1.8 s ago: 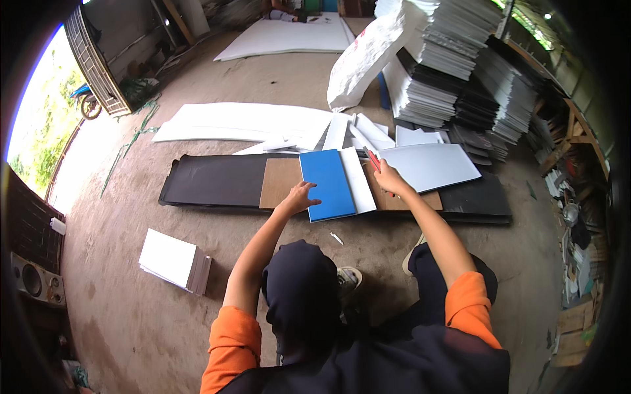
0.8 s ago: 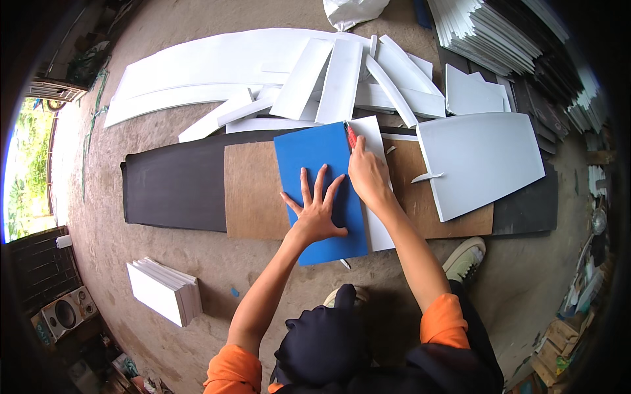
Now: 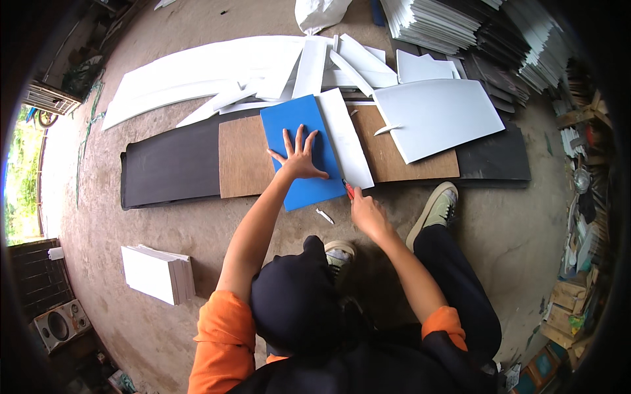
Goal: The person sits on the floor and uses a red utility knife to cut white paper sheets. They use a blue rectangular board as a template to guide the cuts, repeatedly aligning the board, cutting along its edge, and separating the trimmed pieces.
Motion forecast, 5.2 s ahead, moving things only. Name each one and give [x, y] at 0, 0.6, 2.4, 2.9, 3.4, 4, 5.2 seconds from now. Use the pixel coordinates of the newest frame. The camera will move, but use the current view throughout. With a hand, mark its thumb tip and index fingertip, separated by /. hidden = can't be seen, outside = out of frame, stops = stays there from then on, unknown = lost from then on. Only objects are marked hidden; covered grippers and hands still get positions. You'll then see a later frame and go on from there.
blue rectangular template board: [302, 151] [298, 148] [301, 149] [299, 149] [298, 134] [298, 133] [304, 149]
red utility knife: [350, 191] [318, 107] [321, 112] [343, 180] [342, 159] [350, 183] [355, 143]
small white rectangular sheet: [343, 138] [343, 138] [343, 138] [344, 140] [337, 120] [337, 125] [343, 132]
left hand: [326, 182]/[316, 134] [325, 191]/[313, 139] [329, 186]/[314, 134] [328, 190]/[328, 162] [329, 181]/[327, 150] [329, 181]/[326, 149] [304, 178]/[272, 166]
right hand: [358, 204]/[360, 196] [323, 116]/[326, 109] [325, 119]/[329, 117] [347, 188]/[349, 184] [348, 166]/[350, 163] [355, 195]/[358, 190] [353, 152]/[360, 149]

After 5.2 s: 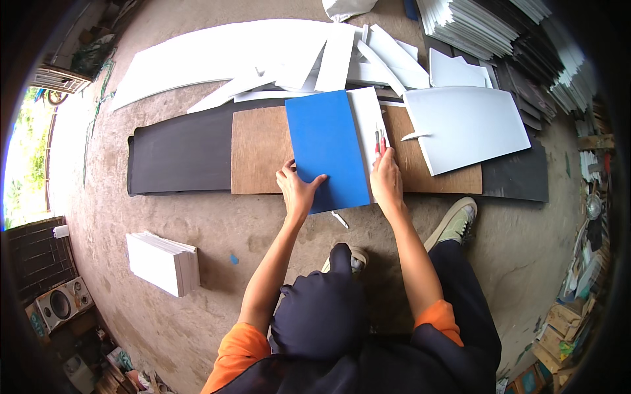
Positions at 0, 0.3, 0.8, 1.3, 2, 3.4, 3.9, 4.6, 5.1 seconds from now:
blue rectangular template board: [326, 150] [304, 151] [279, 145] stops
red utility knife: [381, 146] [351, 148] [373, 123] [353, 104] [359, 133] [370, 164] [375, 196] [392, 130] [438, 113]
small white rectangular sheet: [369, 133] [366, 141] [349, 156] [350, 162] [348, 160] [350, 133] [354, 134] [354, 135] [380, 134]
left hand: [322, 178]/[289, 161] [295, 164]/[271, 158] [333, 123]/[328, 103] [344, 112]/[337, 93] [340, 113]/[336, 93] [356, 191]/[343, 148] [356, 188]/[344, 146] [353, 174]/[344, 148] [357, 148]/[332, 114]
right hand: [378, 156]/[385, 153] [349, 149]/[354, 149] [370, 124]/[374, 124] [350, 111]/[359, 111] [364, 143]/[367, 140] [374, 173]/[374, 176] [380, 205]/[382, 202] [380, 141]/[397, 136] [418, 130]/[428, 115]

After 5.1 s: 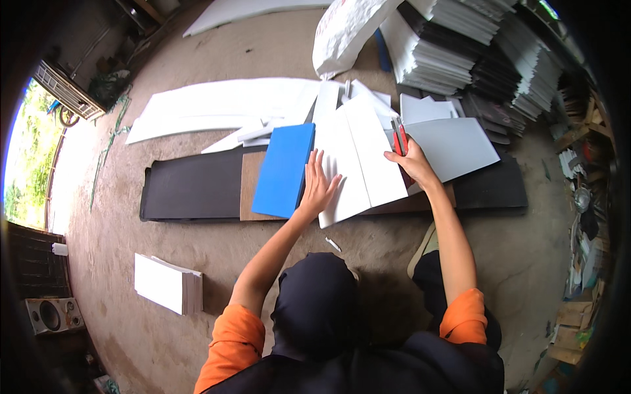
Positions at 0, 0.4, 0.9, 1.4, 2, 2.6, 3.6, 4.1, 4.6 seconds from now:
red utility knife: [399, 139] [474, 143] [408, 192] [410, 180] [398, 173] [378, 179] [373, 176] [367, 187] [357, 203]
small white rectangular sheet: [357, 163] [390, 157] [354, 170] [345, 168] [341, 176] [342, 177] [342, 182] [339, 173] [333, 174]
left hand: [340, 177]/[320, 151] [359, 100]/[336, 85] [366, 147]/[359, 123] [348, 144]/[352, 130] [359, 143]/[353, 134] [360, 149]/[357, 139] [361, 157]/[358, 147] [369, 145]/[359, 137] [364, 153]/[354, 141]
right hand: [385, 154]/[393, 143] [459, 153]/[469, 144] [413, 187]/[410, 172] [414, 183]/[407, 181] [395, 192]/[399, 188] [379, 198]/[388, 193] [373, 189]/[380, 189] [366, 197]/[374, 191] [359, 214]/[363, 212]

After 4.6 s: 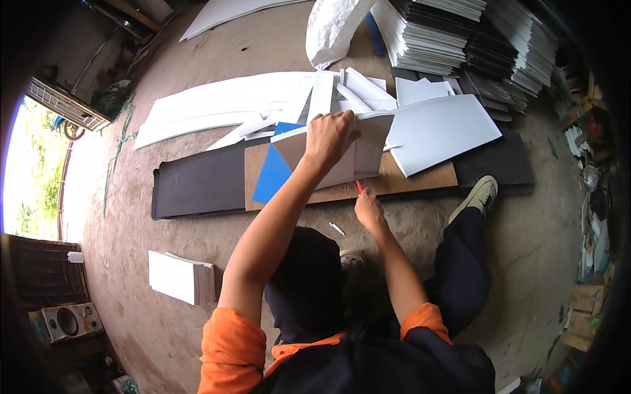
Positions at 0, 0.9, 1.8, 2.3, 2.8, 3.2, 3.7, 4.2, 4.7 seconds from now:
red utility knife: [360, 187] [380, 184] [413, 152] [370, 159] [374, 163] [376, 166] stops
small white rectangular sheet: [328, 158] [304, 152] [300, 144] [292, 157] [179, 216] [166, 287] [172, 278] stops
white offcut strip: [372, 146] [337, 116] [326, 121] stops
left hand: [357, 136]/[346, 125] [305, 111]/[294, 103] [298, 179]/[297, 170] [298, 205]/[283, 190] [202, 273]/[176, 256] [192, 310]/[177, 311] [196, 294]/[183, 299] [192, 270]/[171, 261] [302, 225]/[299, 214]
right hand: [362, 197]/[366, 196] [381, 192]/[388, 191] [419, 160]/[422, 157] [378, 175]/[381, 158] [229, 205]/[228, 185] [188, 261]/[179, 249] [196, 259]/[187, 251] [231, 232]/[224, 226] [395, 187]/[393, 177]

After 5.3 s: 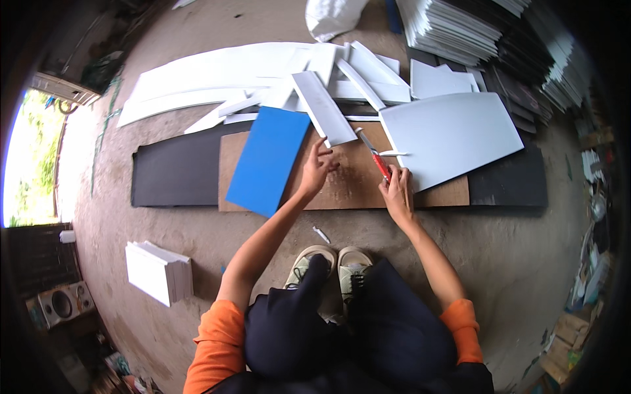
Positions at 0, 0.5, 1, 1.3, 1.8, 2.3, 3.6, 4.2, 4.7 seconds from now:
blue rectangular template board: [267, 161] [267, 161] [267, 161] [267, 161] [267, 161] [248, 155] [297, 159] [341, 173] [339, 174]
red utility knife: [380, 163] [440, 184] [445, 181] [451, 184] [413, 175] [379, 161] [389, 161] [447, 169] [447, 169]
white offcut strip: [323, 108] [332, 83] stops
long white sheet: [451, 136] [450, 136] [448, 138] [453, 141] [399, 168] [376, 160] [385, 145] stops
thin curved white scrap: [392, 153] [392, 153] [362, 114] [356, 120] [356, 120] hidden hidden hidden hidden
left hand: [330, 157]/[325, 140] [386, 147]/[373, 131] [378, 129]/[363, 116] [412, 148]/[392, 125] [308, 170]/[299, 155] [276, 183]/[260, 170] [245, 173]/[240, 162] [289, 180]/[282, 163] [288, 181]/[280, 160]
right hand: [384, 182]/[392, 165] [441, 186]/[433, 181] [445, 183]/[440, 178] [457, 180]/[444, 183] [418, 166]/[410, 175] [389, 170]/[393, 156] [380, 175]/[378, 154] [397, 174]/[408, 158] [394, 176]/[407, 156]

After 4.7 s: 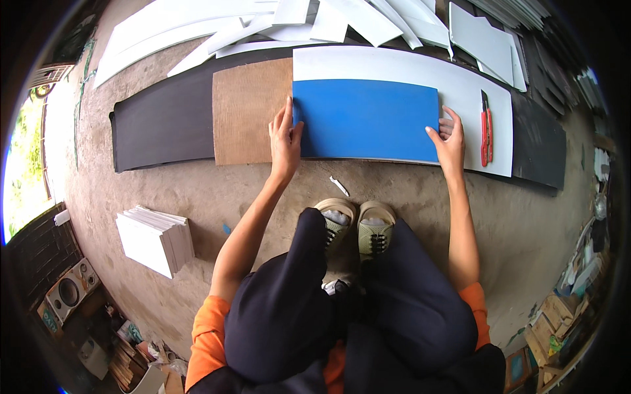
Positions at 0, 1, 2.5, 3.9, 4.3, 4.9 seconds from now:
red utility knife: [486, 132] [486, 132] [486, 132] [457, 144] [445, 114] [440, 125]
left hand: [301, 125]/[291, 100] [330, 145]/[299, 105] [346, 131]/[330, 96] [424, 134]/[422, 107] [425, 130]/[427, 98] [424, 128]/[427, 100]
right hand: [428, 129]/[445, 108] [425, 131]/[437, 104] [435, 137]/[448, 108] [451, 146]/[460, 121] [439, 129]/[449, 108] [434, 143]/[444, 120]

